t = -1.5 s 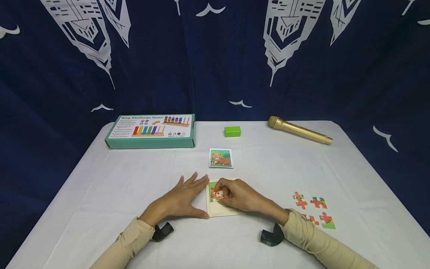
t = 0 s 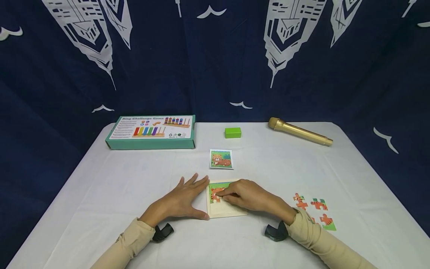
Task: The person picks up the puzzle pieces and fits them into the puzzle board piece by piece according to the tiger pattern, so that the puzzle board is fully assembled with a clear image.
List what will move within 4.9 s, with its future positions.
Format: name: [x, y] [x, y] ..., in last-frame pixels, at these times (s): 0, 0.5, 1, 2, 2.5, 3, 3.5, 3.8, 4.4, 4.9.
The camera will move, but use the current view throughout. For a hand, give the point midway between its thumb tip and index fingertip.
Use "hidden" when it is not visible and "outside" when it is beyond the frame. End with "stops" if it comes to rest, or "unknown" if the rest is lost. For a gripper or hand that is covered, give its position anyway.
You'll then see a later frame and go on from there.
orange puzzle piece with tiger cheek and shoulder: [300, 201] [300, 201] [300, 201] [300, 201] [300, 201] [302, 202] [303, 203] [304, 200] [295, 187] [282, 186]
right hand: [225, 197] [237, 190] [269, 187] [304, 199] [304, 201] [307, 198] [306, 196] [306, 192] [300, 181] [288, 180]

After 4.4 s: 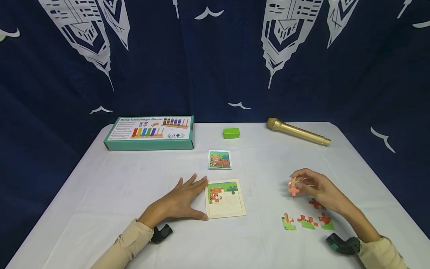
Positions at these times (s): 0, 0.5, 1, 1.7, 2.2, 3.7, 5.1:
orange puzzle piece with tiger cheek and shoulder: [293, 187] [280, 186] [266, 185] [248, 188] [230, 194] [224, 196] [224, 197]
right hand: [298, 181] [286, 180] [272, 181] [256, 185] [239, 190] [232, 194] [251, 193]

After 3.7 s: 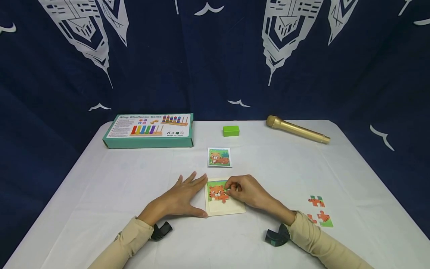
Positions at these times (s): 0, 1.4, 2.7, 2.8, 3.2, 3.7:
orange and teal puzzle piece with tiger back: [317, 201] [317, 201] [317, 201] [316, 200] [317, 198] [317, 192]
right hand: [232, 192] [251, 191] [321, 201] [322, 201] [322, 199] [323, 193]

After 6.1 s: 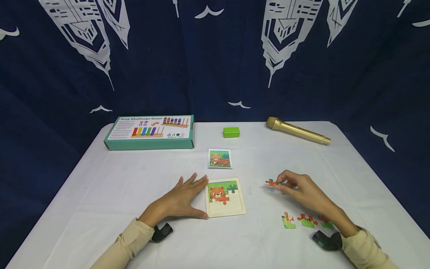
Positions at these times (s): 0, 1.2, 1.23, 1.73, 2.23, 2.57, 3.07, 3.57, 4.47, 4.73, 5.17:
orange and teal puzzle piece with tiger back: [273, 183] [245, 186] [245, 186] [239, 189] [235, 191] [233, 193] stops
right hand: [282, 187] [252, 187] [251, 187] [245, 189] [242, 191] [240, 193] [240, 195] [240, 197] [254, 197] [269, 199] [289, 213]

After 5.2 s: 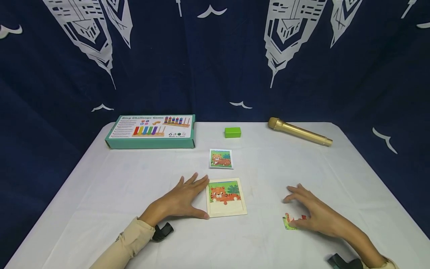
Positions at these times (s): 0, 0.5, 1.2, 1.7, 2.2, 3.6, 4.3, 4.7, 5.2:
green corner puzzle piece with tiger paw: [289, 222] [289, 222] [287, 220] [286, 219] [283, 206] [247, 195] [229, 199] [219, 204] [216, 205]
right hand: [290, 214] [296, 222] [295, 220] [293, 221] [291, 209] [254, 196] [234, 199] [225, 205] [222, 208]

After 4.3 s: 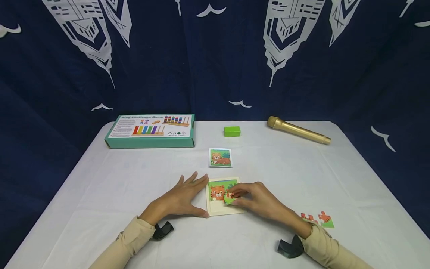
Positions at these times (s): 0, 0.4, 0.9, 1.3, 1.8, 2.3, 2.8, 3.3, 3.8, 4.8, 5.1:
green corner puzzle piece with tiger paw: [229, 198] [219, 202] [216, 204] stops
right hand: [234, 198] [224, 203] [222, 206] [222, 209] [220, 209] [221, 209] [221, 201] [221, 203] [221, 203] [267, 199] [292, 209]

